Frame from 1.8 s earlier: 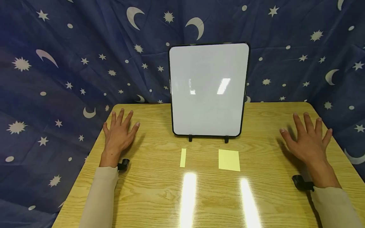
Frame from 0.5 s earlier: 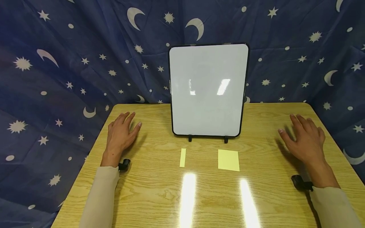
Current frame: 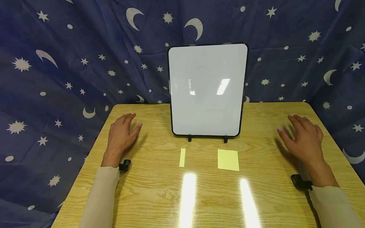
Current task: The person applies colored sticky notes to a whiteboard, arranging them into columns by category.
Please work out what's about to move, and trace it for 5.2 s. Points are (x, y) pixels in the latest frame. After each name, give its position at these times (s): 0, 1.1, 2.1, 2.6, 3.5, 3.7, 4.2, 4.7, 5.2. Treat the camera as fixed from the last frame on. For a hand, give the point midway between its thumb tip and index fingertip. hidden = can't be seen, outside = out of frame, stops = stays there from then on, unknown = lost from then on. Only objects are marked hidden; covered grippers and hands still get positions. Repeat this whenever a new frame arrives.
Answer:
left hand: (137, 119) (144, 120) (151, 122) (154, 123) (163, 127) (165, 128) (172, 133) (178, 137) (184, 141)
right hand: (283, 123) (277, 124) (269, 126) (266, 127) (259, 129) (257, 130) (252, 134) (247, 137) (242, 141)

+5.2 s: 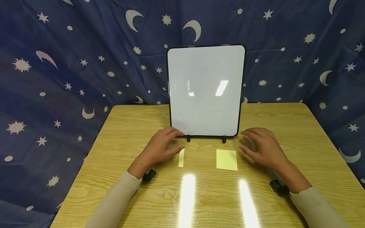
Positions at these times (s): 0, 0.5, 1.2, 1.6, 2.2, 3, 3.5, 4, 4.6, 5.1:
left hand: (183, 141) (190, 145) (198, 151) (204, 153) (211, 157) (217, 160) (218, 161) stops
right hand: (241, 141) (238, 144) (234, 149) (231, 153) (227, 156) (226, 162) stops

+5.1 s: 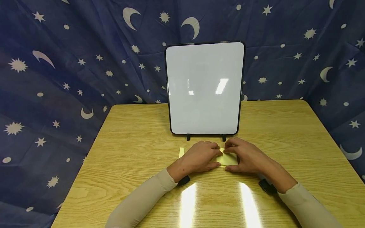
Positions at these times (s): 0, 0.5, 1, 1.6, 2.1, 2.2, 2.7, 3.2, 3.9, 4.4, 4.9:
square yellow sticky note: (226, 158) (226, 157) (224, 154) (224, 154) (223, 153) (223, 154) (223, 152) (223, 151) (223, 149) (223, 147) (223, 144)
left hand: (220, 160) (220, 159) (219, 158) (207, 163) (221, 174) stops
right hand: (225, 161) (225, 159) (225, 157) (225, 153) (225, 153) (226, 153) (225, 153) (223, 153) (228, 150) (229, 147) (229, 144)

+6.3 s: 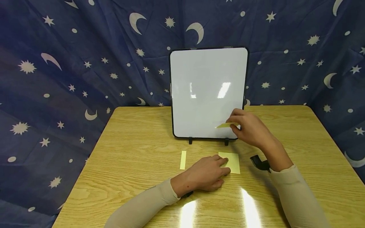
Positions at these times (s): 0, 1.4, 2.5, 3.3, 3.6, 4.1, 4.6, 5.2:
square yellow sticky note: (227, 125) (225, 104) (227, 95) (228, 89) stops
right hand: (228, 126) (232, 107) (232, 97) (232, 91) stops

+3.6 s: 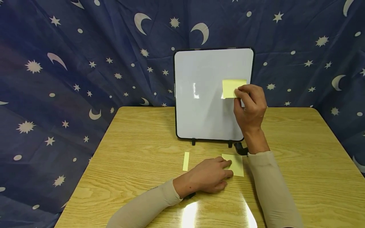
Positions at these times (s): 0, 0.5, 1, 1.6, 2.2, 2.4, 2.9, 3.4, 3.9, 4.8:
right hand: (236, 91) (237, 91) (237, 90) (238, 91) (237, 92) (236, 92) (236, 93) (236, 94) (234, 96) (233, 100)

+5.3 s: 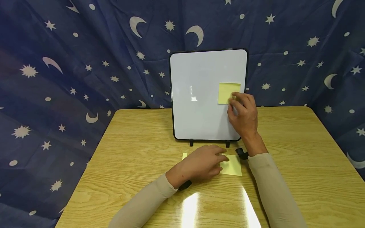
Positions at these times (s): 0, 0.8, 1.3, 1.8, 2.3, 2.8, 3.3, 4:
left hand: (224, 164) (223, 134) (224, 121) (224, 111) (228, 104) (233, 100) (233, 93) (234, 92)

